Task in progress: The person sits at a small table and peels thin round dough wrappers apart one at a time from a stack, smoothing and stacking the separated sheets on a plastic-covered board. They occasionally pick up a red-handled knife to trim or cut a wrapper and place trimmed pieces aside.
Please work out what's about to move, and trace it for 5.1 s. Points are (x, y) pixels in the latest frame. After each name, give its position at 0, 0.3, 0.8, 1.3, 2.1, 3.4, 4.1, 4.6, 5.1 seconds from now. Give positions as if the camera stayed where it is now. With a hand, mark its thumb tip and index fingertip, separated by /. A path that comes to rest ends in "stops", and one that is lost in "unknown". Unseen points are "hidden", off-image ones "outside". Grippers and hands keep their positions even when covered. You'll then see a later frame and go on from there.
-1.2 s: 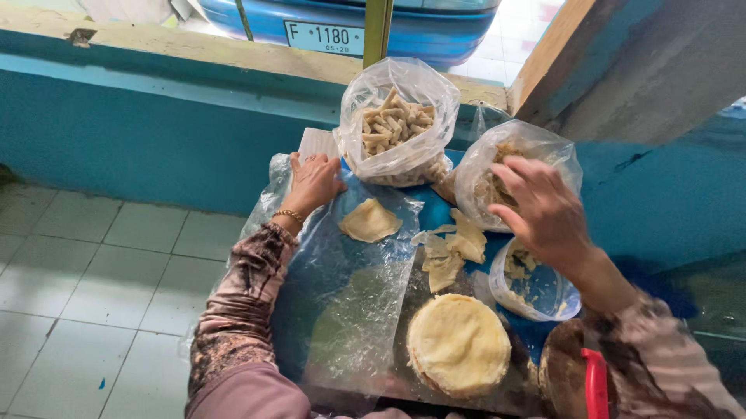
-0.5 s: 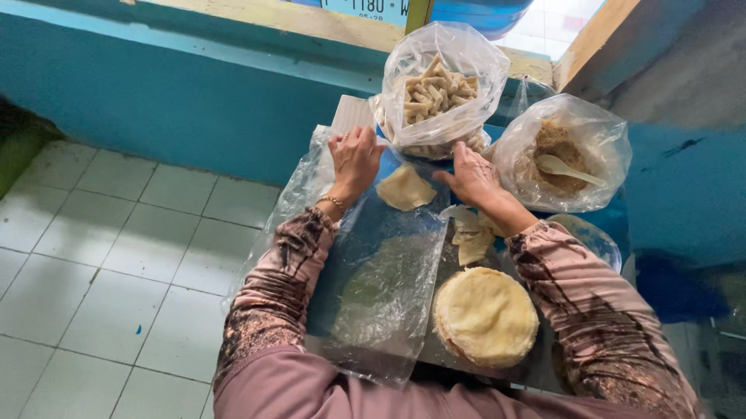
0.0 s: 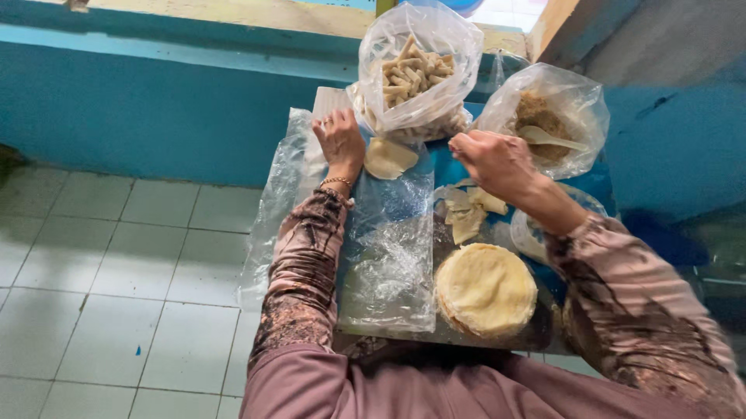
clear plastic sheet: (350, 233) (340, 237) (325, 238) (333, 231) stops
left hand: (350, 120)/(349, 114) (345, 131)/(333, 107) (342, 175)/(335, 155) (357, 227)/(355, 199) (414, 225)/(413, 206) (393, 335)/(397, 281) (384, 330)/(390, 282) (386, 305)/(389, 262) (188, 343)/(184, 350)
right hand: (457, 155)/(458, 151) (556, 171)/(558, 164) (488, 129)/(494, 120) (517, 178)/(520, 166) (541, 268)/(553, 258) (547, 311)/(552, 292) (541, 213)/(538, 186) (512, 139)/(515, 96) (602, 307)/(611, 270)

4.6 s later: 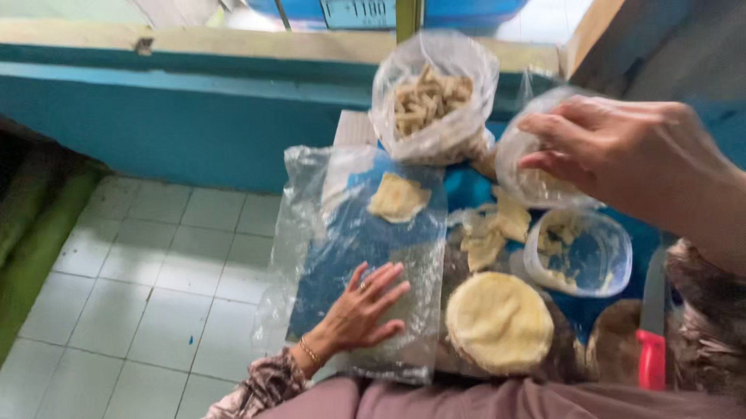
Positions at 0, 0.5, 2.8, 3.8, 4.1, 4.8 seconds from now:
stack of round dough wrappers: (499, 322) (499, 322) (499, 322) (497, 325) (497, 322) (478, 311)
left hand: (403, 325)/(407, 282) (226, 343)/(222, 349) (248, 320)/(240, 312) (479, 333)/(467, 291) (488, 331)/(465, 295) (456, 313)/(447, 286)
right hand: (524, 170)/(527, 127) (631, 350)/(644, 310) unknown

